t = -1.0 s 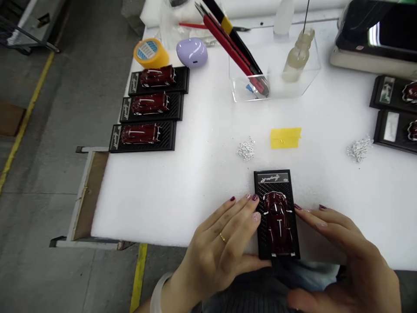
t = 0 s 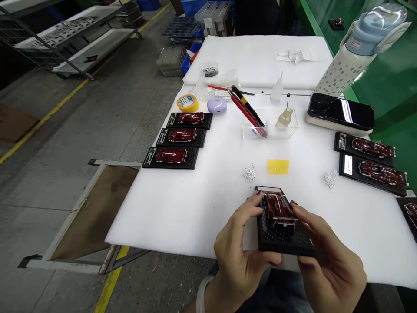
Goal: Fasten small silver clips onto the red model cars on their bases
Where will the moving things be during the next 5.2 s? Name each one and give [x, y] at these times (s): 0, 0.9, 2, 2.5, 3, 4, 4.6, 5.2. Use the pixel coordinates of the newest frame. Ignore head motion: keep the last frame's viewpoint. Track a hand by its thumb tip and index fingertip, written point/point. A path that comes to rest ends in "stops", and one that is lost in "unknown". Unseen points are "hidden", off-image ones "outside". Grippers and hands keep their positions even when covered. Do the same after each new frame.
red model car on black base: [280, 217] [276, 233] outside hidden hidden hidden hidden hidden
red model car on black base: hidden hidden outside outside [411, 291] [273, 235] stops
needle applicator with black knob: [287, 103] [287, 103] [287, 103] [287, 103] [296, 133] [319, 209] [309, 212] [303, 95]
left hand: [277, 271]/[260, 208] [275, 285]/[261, 240] unknown
right hand: [296, 253]/[299, 211] [298, 258]/[288, 221] outside outside [402, 305]/outside [342, 186]/[343, 204] [317, 202]/[318, 217] [308, 79]/[310, 97]

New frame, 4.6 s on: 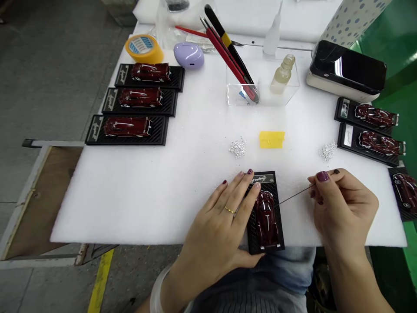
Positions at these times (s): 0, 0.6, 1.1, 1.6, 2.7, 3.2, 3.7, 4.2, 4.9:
needle applicator with black knob: [306, 189] [317, 22] [299, 182] [287, 179] [304, 46] stops
left hand: [264, 246]/[258, 185] [267, 248]/[261, 185] [267, 249]/[259, 184] [266, 250]/[258, 185] [265, 242]/[259, 187] [266, 244]/[258, 187] [272, 283]/[259, 185] [262, 263]/[242, 186] [295, 243]/[297, 258]
right hand: [318, 177]/[316, 194] outside/[330, 24] [315, 152]/[317, 171] [285, 169]/[288, 182] [328, 91]/[323, 85] [331, 151]/[326, 156] [329, 151]/[327, 156] [321, 152]/[320, 159] [295, 241]/[291, 249]

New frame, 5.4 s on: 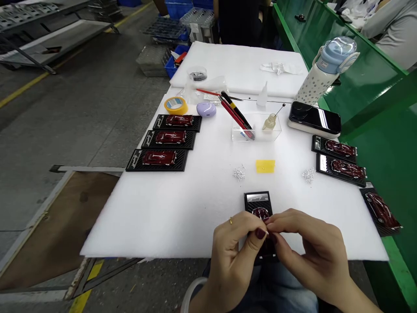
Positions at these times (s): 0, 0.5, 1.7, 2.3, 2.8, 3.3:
red model car on black base: [260, 217] [260, 217] [264, 232] stops
small silver clip: [267, 232] [264, 227] [268, 171] [272, 211] stops
left hand: [264, 227]/[272, 246] [261, 229]/[268, 241] [269, 271]/[254, 243] [267, 263]/[254, 234] [260, 259]/[252, 236] [255, 253]/[251, 236]
right hand: [275, 232]/[269, 232] [273, 228]/[266, 234] [272, 169]/[269, 173] [277, 209]/[271, 208] [276, 208]/[272, 212] [275, 206]/[270, 213]

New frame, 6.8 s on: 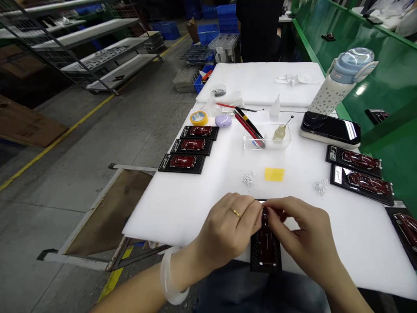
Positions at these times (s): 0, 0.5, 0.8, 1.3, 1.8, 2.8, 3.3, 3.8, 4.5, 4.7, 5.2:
red model car on black base: [266, 240] [266, 240] [266, 240] [266, 240] [266, 240] [266, 235] [265, 235] [265, 234] [266, 233] [270, 233] [272, 226]
small silver clip: [263, 207] [283, 213] [283, 214] [268, 174] [269, 177] [258, 230] [258, 230] [258, 230] [259, 229] hidden hidden
left hand: [259, 208]/[261, 210] [276, 217]/[283, 220] [277, 218]/[286, 220] [265, 174]/[266, 176] [266, 175]/[265, 177] [246, 233]/[255, 225] [247, 234]/[255, 226] [248, 234]/[256, 226] [258, 272]/[255, 254] [264, 274]/[254, 237] [266, 267]/[256, 218]
right hand: [271, 208]/[263, 208] [289, 218]/[287, 216] [288, 218]/[288, 218] [305, 222]/[306, 212] [304, 219]/[304, 210] [274, 269]/[283, 235] [271, 268]/[282, 238] [269, 268]/[281, 236] [279, 275]/[285, 235] [292, 283]/[294, 224] [284, 264]/[287, 216]

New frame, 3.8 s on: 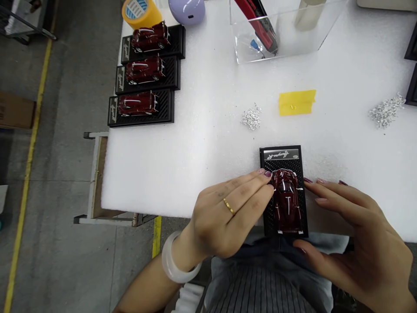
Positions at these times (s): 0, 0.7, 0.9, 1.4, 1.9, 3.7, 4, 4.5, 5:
red model car on black base: [284, 193] [286, 192] [300, 198] [307, 189] [306, 191] hidden hidden hidden hidden
red model car on black base: hidden hidden hidden hidden hidden outside [288, 201] [287, 197] [287, 196]
needle applicator with black knob: outside outside outside outside outside outside outside hidden [350, 172]
left hand: [260, 198]/[272, 187] [277, 238]/[272, 221] [298, 269]/[274, 211] [311, 277]/[278, 182] [307, 270]/[277, 180] [313, 237]/[289, 171] [291, 226]/[278, 161] [285, 238]/[280, 159] [286, 234]/[278, 162]
right hand: [293, 232]/[313, 197] [310, 247]/[323, 197] [356, 284]/[356, 184] [342, 260]/[344, 170] [334, 255]/[344, 170] outside [350, 62]/[348, 69] unknown

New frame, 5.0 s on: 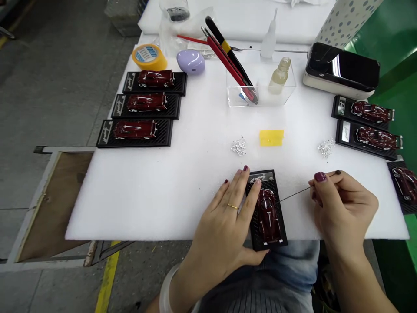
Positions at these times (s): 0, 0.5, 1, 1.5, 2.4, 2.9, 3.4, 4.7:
red model car on black base: [267, 210] [267, 211] [268, 210] [268, 211] hidden hidden [280, 272] [259, 207]
needle applicator with black knob: [306, 189] [292, 184] [293, 183] [361, 23] [298, 58] [298, 58] [298, 58] hidden
thin red-handled file: [208, 43] [208, 43] [208, 43] [208, 43] [224, 46] [231, 49] hidden [250, 233]
left hand: [267, 246]/[259, 182] [267, 251]/[256, 181] [269, 250]/[256, 181] [266, 251]/[258, 180] [239, 32]/[235, 24] [242, 48]/[241, 37] unknown
right hand: [316, 174]/[315, 193] [292, 170]/[296, 192] [289, 169]/[294, 193] outside/[374, 56] unknown

